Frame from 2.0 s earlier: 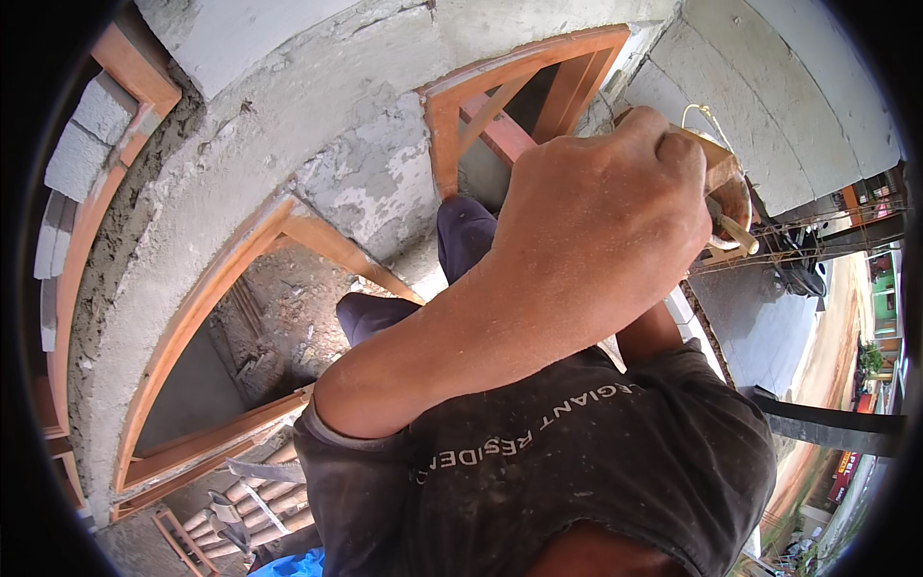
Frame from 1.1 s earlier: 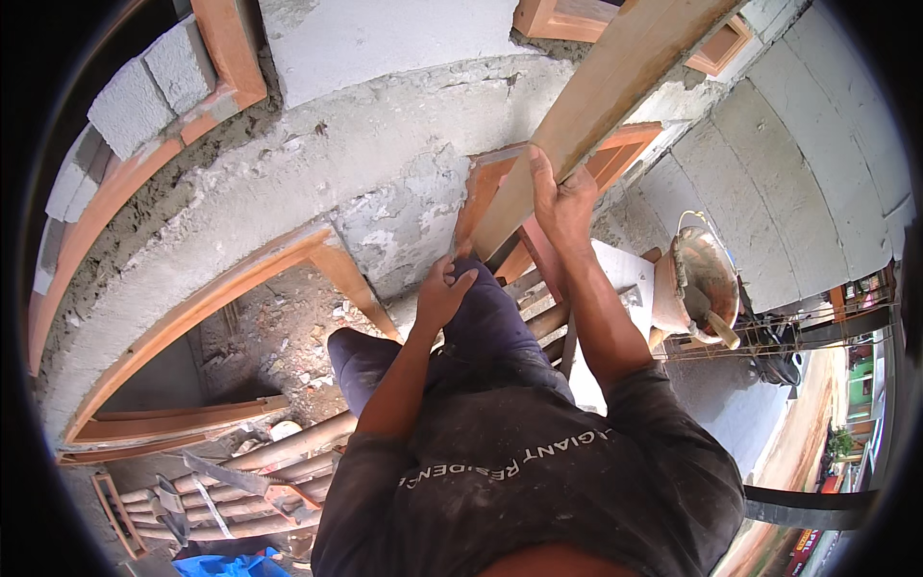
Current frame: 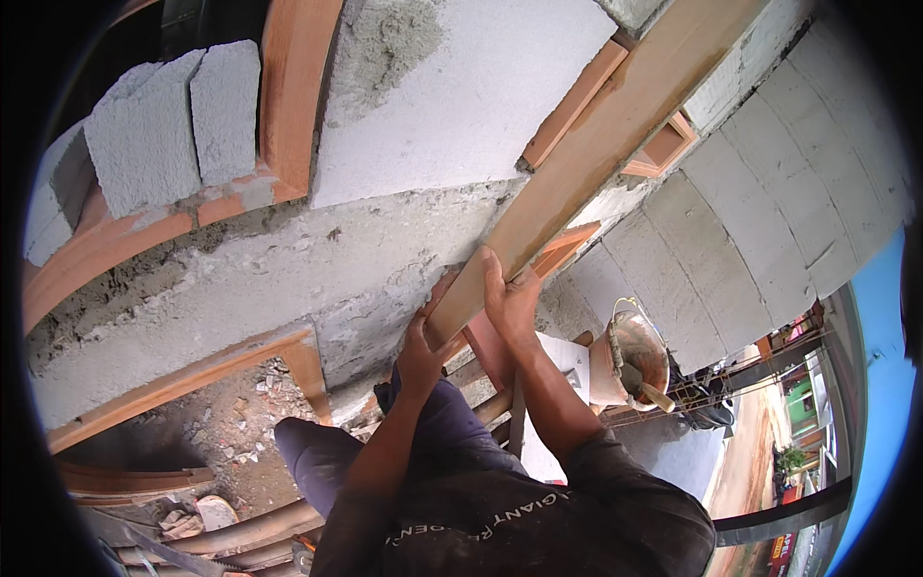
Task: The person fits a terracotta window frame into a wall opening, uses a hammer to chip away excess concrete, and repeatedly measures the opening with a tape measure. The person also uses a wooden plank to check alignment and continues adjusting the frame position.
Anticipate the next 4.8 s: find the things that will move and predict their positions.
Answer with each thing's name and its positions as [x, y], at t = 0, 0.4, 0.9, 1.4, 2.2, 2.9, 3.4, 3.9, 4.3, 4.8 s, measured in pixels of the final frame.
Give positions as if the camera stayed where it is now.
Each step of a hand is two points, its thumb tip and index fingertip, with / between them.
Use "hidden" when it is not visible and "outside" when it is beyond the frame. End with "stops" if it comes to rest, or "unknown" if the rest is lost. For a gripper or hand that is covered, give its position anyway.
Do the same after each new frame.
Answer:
long wooden plank: [603, 137] [584, 160] [567, 188] [591, 158] [576, 159] [508, 133] [650, 222] [614, 194] [613, 205] [616, 205]
left hand: [455, 343]/[419, 314] [454, 343]/[420, 313] [457, 342]/[423, 308] [451, 344]/[418, 312] [450, 344]/[419, 313] [442, 311]/[433, 284] [482, 190]/[508, 138] [474, 160]/[509, 96] [487, 155]/[523, 95] [481, 155]/[517, 94]
right hand: [487, 254]/[489, 251] [486, 258]/[484, 259] [466, 287]/[464, 280] [462, 290]/[460, 280] [459, 287]/[456, 283] [447, 288]/[451, 283] [591, 271]/[589, 274] [568, 251]/[570, 261] stops

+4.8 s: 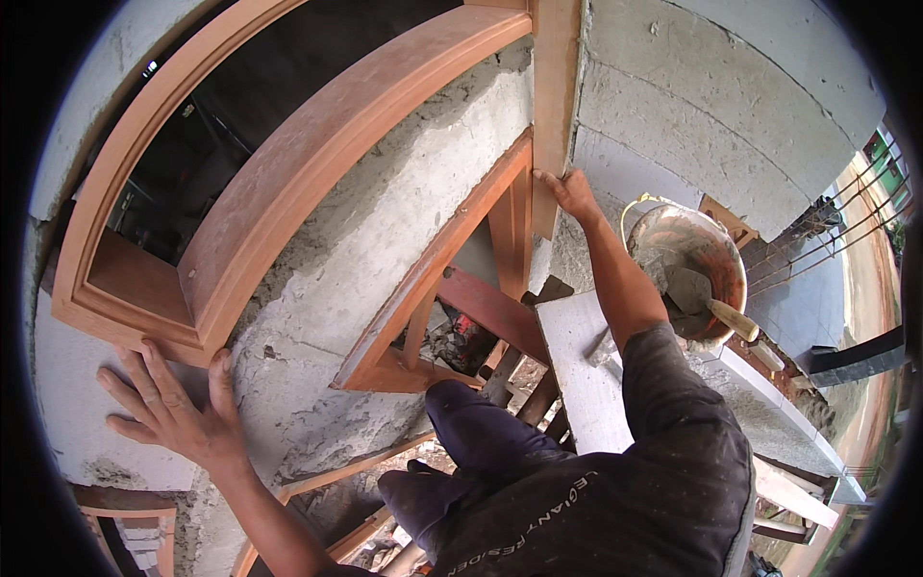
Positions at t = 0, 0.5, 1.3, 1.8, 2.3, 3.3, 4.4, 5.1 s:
long wooden plank: [555, 79] [558, 77] [548, 54] [548, 31] [551, 55] [564, 75] [369, 189] [387, 176]
left hand: [212, 350]/[142, 335] [213, 350]/[141, 336] [217, 348]/[146, 336] [222, 353]/[149, 338] [217, 344]/[146, 331] [235, 335]/[152, 315] [403, 472]/[384, 463] [443, 416]/[415, 398]
right hand: [538, 175]/[548, 179] [535, 174]/[547, 180] [534, 175]/[542, 175] [535, 176]/[545, 175] [535, 172]/[543, 174] [535, 188]/[545, 188] [390, 372]/[392, 358] [387, 375]/[388, 362]

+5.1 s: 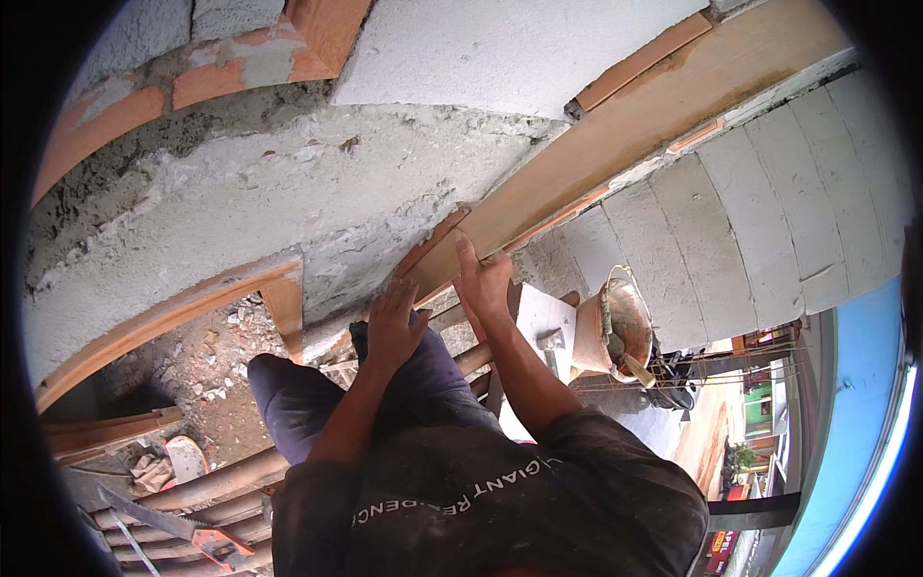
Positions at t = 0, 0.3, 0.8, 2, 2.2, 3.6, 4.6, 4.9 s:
long wooden plank: [606, 144] [614, 139] [626, 106] [642, 230] [632, 230] [234, 486] [270, 479] [270, 479]
orange tape measure with yellow blade: [275, 503] [275, 503] [275, 503] [275, 503] [275, 503] [275, 503] [284, 450] [442, 297]
left hand: [427, 315]/[412, 284] [443, 303]/[425, 266] [437, 304]/[422, 266] [584, 300]/[594, 215] [583, 307]/[583, 230] [269, 514]/[232, 513] [290, 439]/[239, 417] [421, 281]/[403, 255]
right hand: [463, 239]/[463, 231] [462, 243]/[462, 233] [457, 241]/[459, 232] [490, 303]/[484, 293] [442, 326]/[452, 292] [448, 394]/[421, 382] [377, 390]/[351, 368] [441, 301]/[415, 269]

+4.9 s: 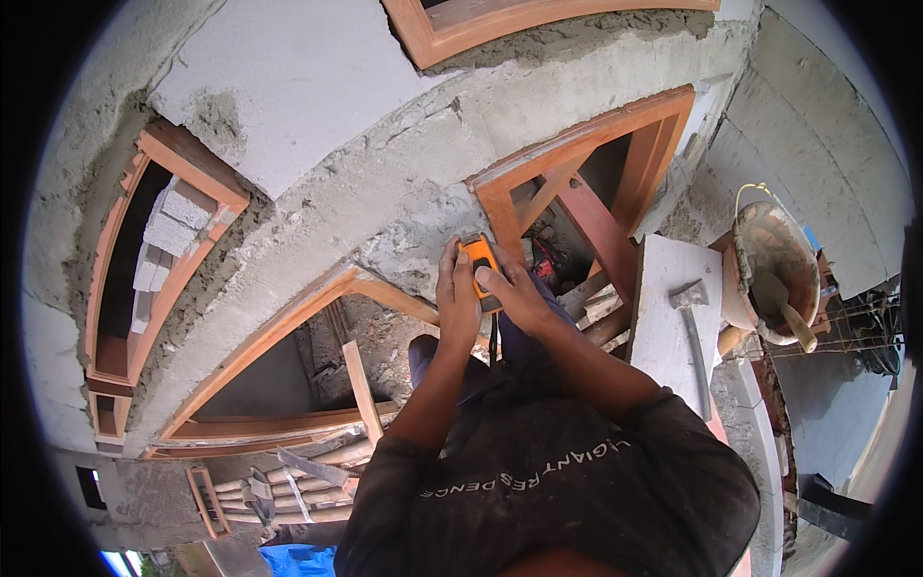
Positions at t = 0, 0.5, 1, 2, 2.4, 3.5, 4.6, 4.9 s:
orange tape measure with yellow blade: [480, 268] [528, 276] [529, 282] [519, 258] [511, 257] [501, 261] [554, 252] [640, 193]
left hand: [459, 258]/[458, 241] [470, 170]/[463, 167] [446, 92]/[436, 98] [438, 96]/[427, 105] [435, 113]/[419, 123] [481, 196]/[477, 204] [484, 219]/[463, 212] [502, 242]/[488, 231]
right hand: [479, 272]/[473, 249] [519, 275]/[513, 256] [519, 264]/[519, 255] [507, 242]/[510, 238] [508, 240]/[511, 236] [510, 239]/[513, 233] [571, 234]/[570, 233] [659, 179]/[657, 180]

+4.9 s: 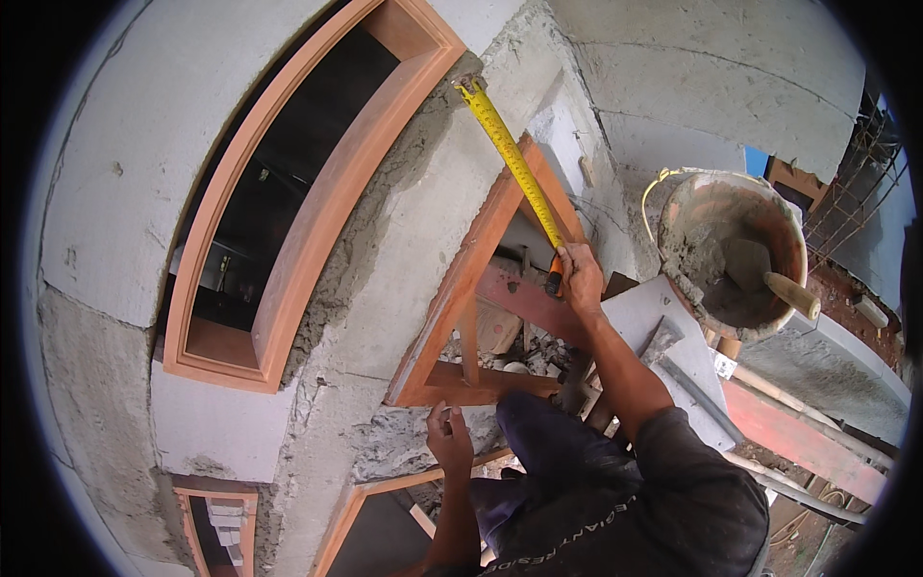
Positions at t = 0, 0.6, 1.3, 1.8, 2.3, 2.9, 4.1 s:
orange tape measure with yellow blade: [557, 274] [576, 220] [566, 217] [566, 215] [565, 217] [566, 217] [500, 395]
left hand: [454, 410]/[442, 403] [467, 411]/[456, 406] [467, 417]/[456, 412] [467, 418]/[454, 413] [465, 423]/[454, 418] [465, 426]/[454, 422] [436, 404]/[433, 398]
right hand: [562, 251]/[563, 250] [576, 201]/[578, 203] [568, 199]/[570, 204] [566, 199]/[569, 202] [566, 199]/[568, 202] [566, 199]/[568, 201] [494, 372]/[495, 369]

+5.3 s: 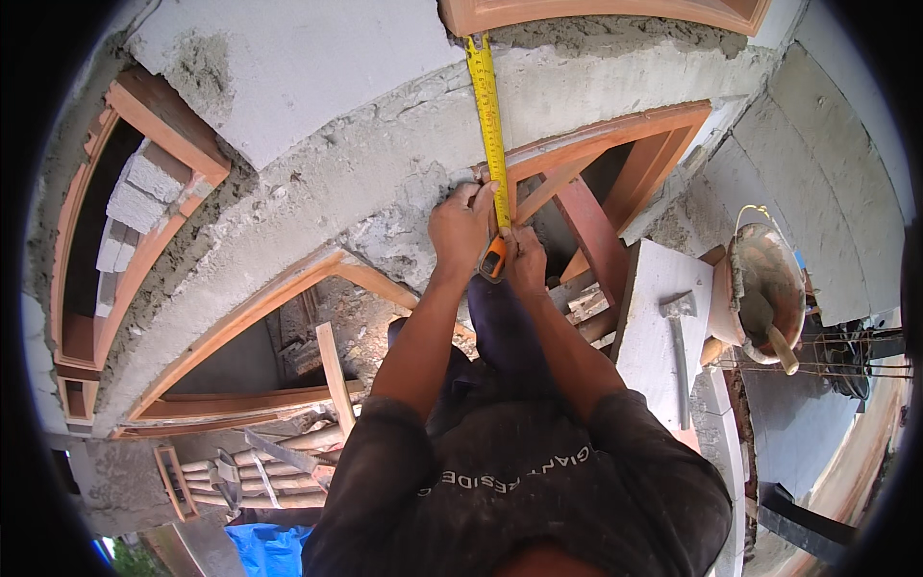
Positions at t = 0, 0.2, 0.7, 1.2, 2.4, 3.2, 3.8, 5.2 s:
orange tape measure with yellow blade: [495, 258] [492, 259] [492, 259] [486, 262] [396, 337] [394, 320] [393, 319] [468, 338]
left hand: [492, 188]/[482, 198] [491, 186]/[481, 196] [492, 185]/[483, 195] [484, 186]/[475, 196] [417, 299]/[427, 301] [407, 273]/[419, 282] [404, 272]/[417, 283] [469, 297]/[476, 296]
right hand: [507, 234]/[507, 230] [505, 232]/[506, 228] [507, 231]/[506, 225] [501, 234]/[500, 230] [342, 242]/[354, 243] [319, 206]/[338, 208] [319, 203]/[337, 207] [671, 368]/[684, 363]

